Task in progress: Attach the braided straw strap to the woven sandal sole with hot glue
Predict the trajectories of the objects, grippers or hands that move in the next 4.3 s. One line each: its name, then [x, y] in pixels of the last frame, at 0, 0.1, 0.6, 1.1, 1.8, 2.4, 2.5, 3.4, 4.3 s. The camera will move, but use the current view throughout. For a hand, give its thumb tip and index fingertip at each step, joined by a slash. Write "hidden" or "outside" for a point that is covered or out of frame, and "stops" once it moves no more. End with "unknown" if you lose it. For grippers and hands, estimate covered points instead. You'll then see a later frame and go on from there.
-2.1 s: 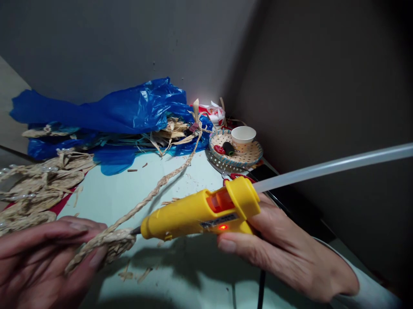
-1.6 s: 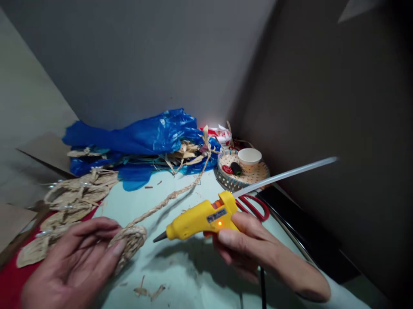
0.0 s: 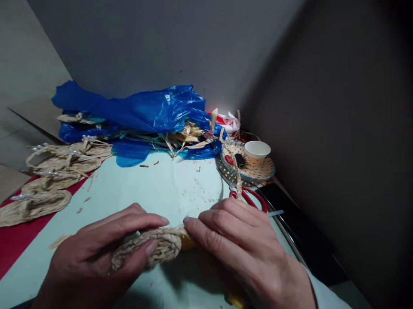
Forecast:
woven straw sole with braided tail: [150, 248] [149, 249] [151, 241] [152, 235] [154, 226] [171, 232] [169, 232] [167, 235] [128, 217]
left hand: [156, 236]/[158, 226] [155, 234]/[164, 228] [152, 232]/[158, 225] [153, 225]/[158, 219] [168, 203]/[160, 196] [185, 203]/[179, 202] [182, 202]/[175, 203] [170, 203]/[171, 206] [134, 178]/[136, 176]
right hand: [202, 238]/[184, 225] [202, 241]/[183, 225] [193, 239]/[178, 227] [184, 235]/[174, 223] [178, 202]/[169, 202] [183, 200]/[182, 200] [182, 200]/[178, 199] [178, 210]/[167, 203] [148, 242]/[119, 227]

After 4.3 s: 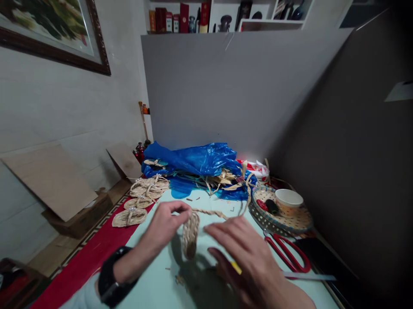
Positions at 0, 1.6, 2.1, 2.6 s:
woven straw sole with braided tail: [190, 234] [205, 244] [210, 250] [205, 248]
left hand: [196, 207]/[194, 206] [206, 215]/[205, 217] [210, 227]/[206, 228] [205, 222]/[200, 222]

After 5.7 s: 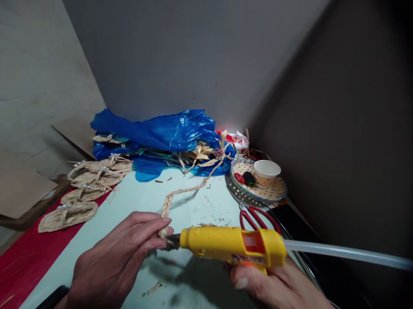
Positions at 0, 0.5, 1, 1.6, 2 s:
woven straw sole with braided tail: [166, 238] [165, 235] [163, 234] [161, 233] [157, 232]
left hand: [156, 238]/[174, 228] [153, 234]/[169, 226] [154, 233]/[164, 218] [154, 234]/[163, 215] [145, 226]/[152, 212]
right hand: [221, 275]/[230, 287] [225, 273]/[228, 276] unknown

